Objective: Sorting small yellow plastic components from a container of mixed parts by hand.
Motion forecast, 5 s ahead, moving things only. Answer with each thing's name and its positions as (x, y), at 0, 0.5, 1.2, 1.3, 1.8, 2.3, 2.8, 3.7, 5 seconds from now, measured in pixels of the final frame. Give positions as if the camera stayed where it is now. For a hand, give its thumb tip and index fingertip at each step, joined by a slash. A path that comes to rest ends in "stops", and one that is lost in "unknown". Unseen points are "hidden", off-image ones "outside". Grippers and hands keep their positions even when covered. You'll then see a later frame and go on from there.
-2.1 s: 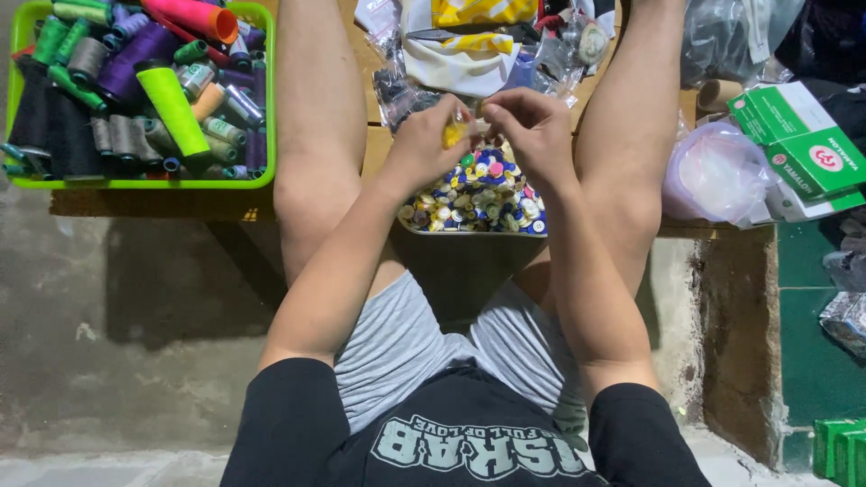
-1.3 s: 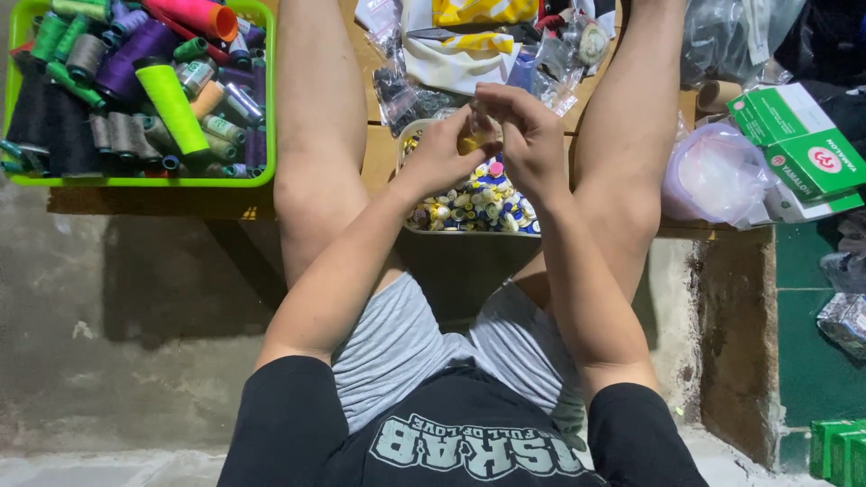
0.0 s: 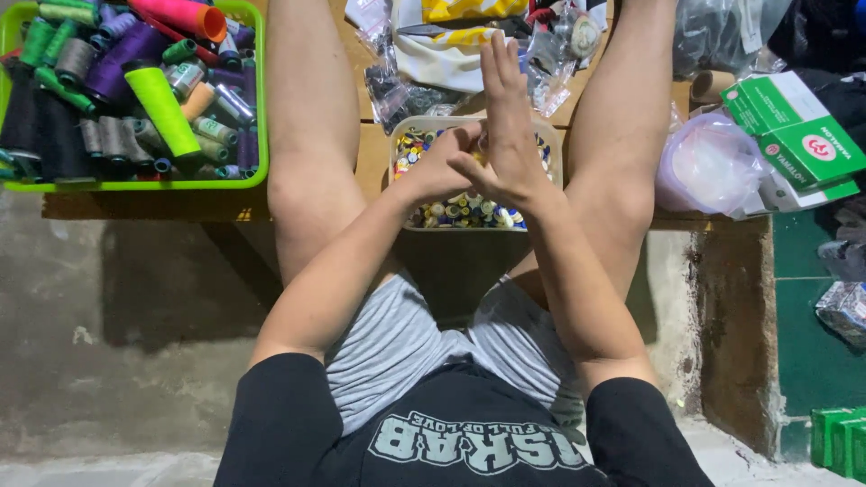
small clear plastic bag of yellow pieces: (450, 127) (433, 116) (436, 117) (436, 117) (441, 120) (458, 136) (433, 114) (436, 117) (446, 126)
left hand: (494, 173)/(498, 155) (461, 115)/(447, 105) (464, 115)/(450, 105) (465, 115)/(451, 105) (470, 123)/(454, 110) (476, 154)/(473, 127) (464, 113)/(447, 100) (466, 118)/(450, 103) (477, 132)/(460, 114)
right hand: (447, 156)/(486, 50) (497, 122)/(492, 123) (488, 167)/(479, 173) (493, 166)/(488, 171) (491, 158)/(484, 158) (471, 119)/(472, 112) (466, 167)/(461, 161) (475, 148)/(465, 148) (485, 107)/(480, 98)

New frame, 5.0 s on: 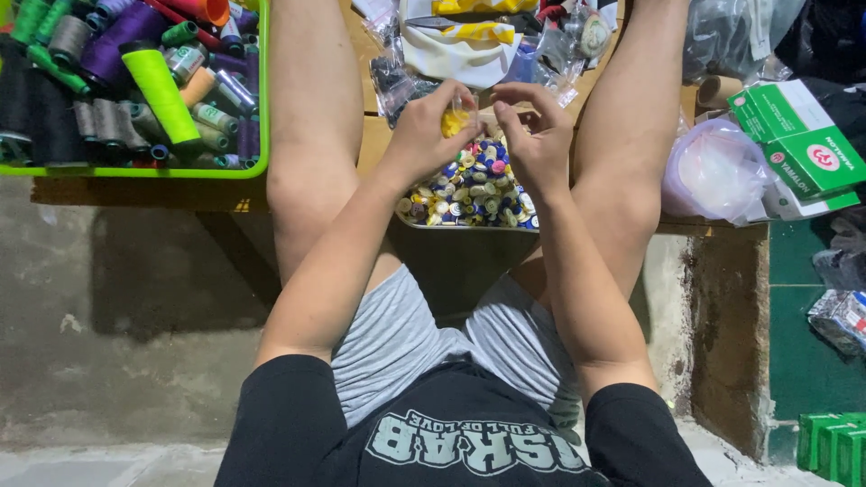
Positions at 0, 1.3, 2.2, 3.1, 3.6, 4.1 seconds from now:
small clear plastic bag of yellow pieces: (455, 119) (411, 86) (415, 89) (417, 91) (434, 100) (461, 125)
left hand: (486, 126)/(470, 108) (441, 73)/(423, 62) (447, 77)/(425, 66) (448, 80)/(428, 68) (465, 99)/(447, 87) (483, 134)/(471, 114)
right hand: (497, 101)/(492, 91) (425, 143)/(424, 141) (417, 144)/(418, 141) (435, 156)/(420, 156) (467, 143)/(466, 152) (497, 107)/(490, 106)

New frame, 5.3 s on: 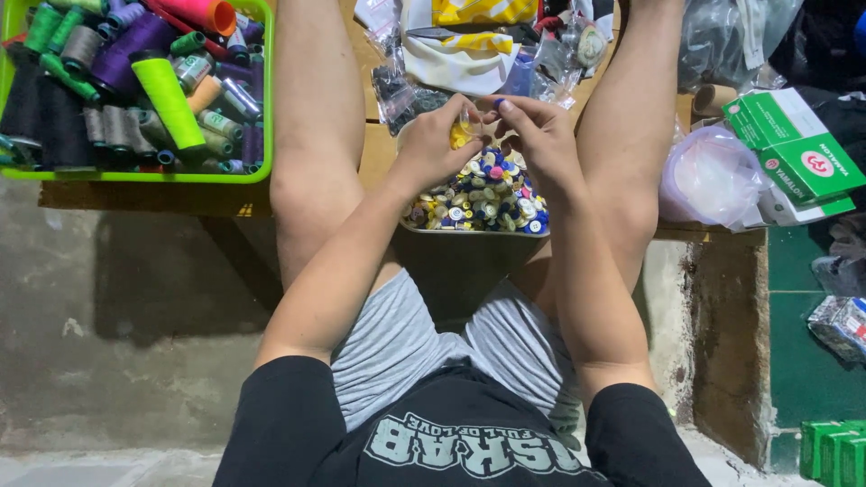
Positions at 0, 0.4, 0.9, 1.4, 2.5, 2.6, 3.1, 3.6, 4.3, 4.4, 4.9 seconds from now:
small clear plastic bag of yellow pieces: (461, 131) (458, 130) (462, 134) (444, 119) (407, 91) (410, 93) (413, 93) (414, 96) stops
left hand: (479, 143)/(472, 120) (479, 144)/(470, 121) (486, 143)/(469, 124) (475, 128)/(460, 111) (438, 84)/(421, 74) (442, 86)/(425, 76) (445, 87)/(429, 79) (446, 88)/(428, 80) stops
right hand: (501, 103)/(488, 96) (502, 116)/(497, 101) (494, 114)/(497, 102) (508, 165)/(510, 137) (451, 179)/(439, 164) (446, 181)/(443, 170) (435, 150)/(438, 155) (435, 158)/(421, 157) (428, 154)/(438, 154) (429, 150)/(436, 149) (434, 158)/(427, 152)

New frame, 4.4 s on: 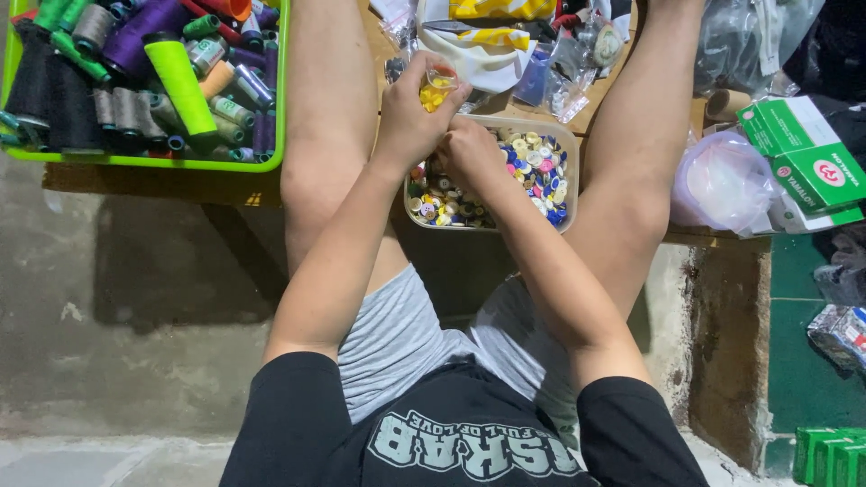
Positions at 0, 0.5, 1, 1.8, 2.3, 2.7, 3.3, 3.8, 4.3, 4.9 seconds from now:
small clear plastic bag of yellow pieces: (434, 92) (435, 93) (436, 93) (437, 95) (452, 110) (485, 135) stops
left hand: (468, 88)/(451, 76) (467, 87)/(450, 76) (469, 89)/(451, 79) (470, 91)/(452, 81) (481, 116)/(467, 103) (500, 152)/(498, 121) (500, 148)/(499, 118) (501, 146)/(496, 122) (500, 139)/(491, 120) (509, 144)/(495, 119)
right hand: (440, 144)/(447, 143) (445, 152)/(438, 146) (446, 152)/(446, 144) (444, 152)/(436, 147) (504, 124)/(502, 124) (506, 112)/(504, 109) (503, 115)/(499, 104) (510, 113)/(504, 109) (498, 142)/(489, 134) (509, 115)/(505, 111)

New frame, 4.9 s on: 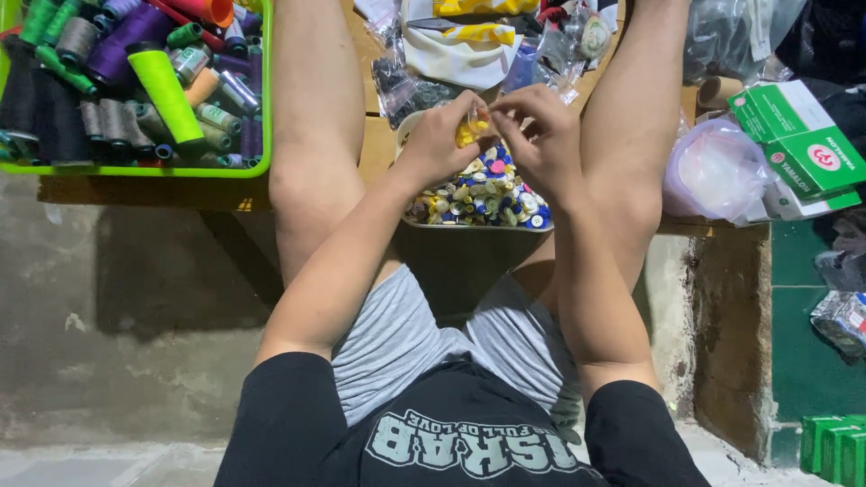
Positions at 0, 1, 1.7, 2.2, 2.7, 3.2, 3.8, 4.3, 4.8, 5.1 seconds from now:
small clear plastic bag of yellow pieces: (470, 129) (489, 131) (510, 134) (525, 135) (578, 116) (561, 123) (552, 123) (551, 123) (545, 125) (533, 128)
left hand: (498, 142)/(483, 117) (517, 135)/(505, 128) (524, 136)/(511, 140) (523, 129)/(516, 109) (510, 178)/(520, 153) (472, 133)/(493, 136) (466, 158)/(467, 158) (462, 144)/(466, 136) (469, 146)/(470, 148) (470, 148)/(468, 144)
right hand: (495, 113)/(490, 109) (546, 112)/(533, 144) (492, 162)/(519, 75) (503, 134)/(504, 120) (542, 103)/(556, 108) (529, 112)/(539, 117) (519, 114)/(531, 119) (521, 115)/(530, 111) (514, 119)/(526, 114) (505, 128)/(514, 120)

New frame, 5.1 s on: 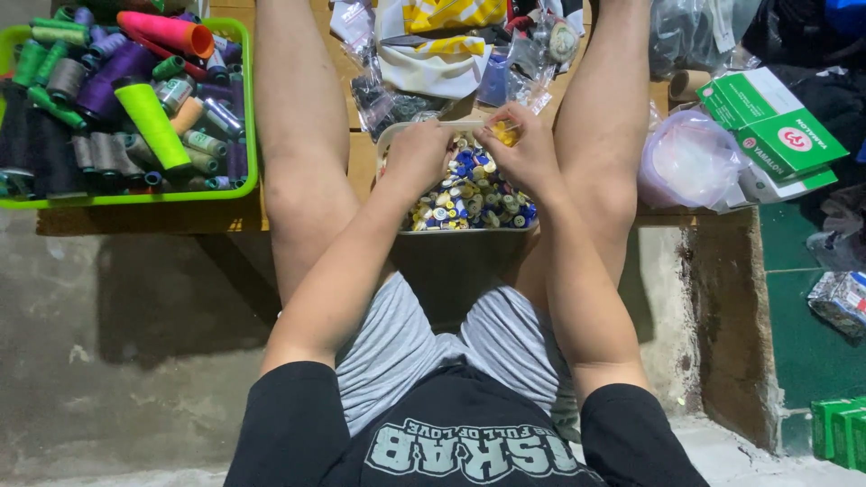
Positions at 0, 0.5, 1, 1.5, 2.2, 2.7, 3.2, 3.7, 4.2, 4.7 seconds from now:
small clear plastic bag of yellow pieces: (505, 131) (504, 132) (486, 144) (481, 145) hidden hidden hidden hidden hidden (483, 157)
left hand: (449, 155)/(447, 151) (450, 144)/(445, 140) (479, 132)/(482, 127) (477, 130)/(473, 135) (494, 139)/(484, 142) (499, 156)/(491, 157) (498, 155)/(490, 158) (492, 155)/(486, 158) (493, 151)/(487, 156) (487, 140)/(482, 145)
right hand: (478, 133)/(486, 125) (477, 134)/(486, 125) (472, 145)/(476, 139) (466, 159)/(471, 143) (551, 209)/(573, 174) (557, 198)/(585, 195) (517, 143)/(529, 109) (518, 196)/(491, 150) (538, 188)/(528, 174) (465, 169)/(479, 109)

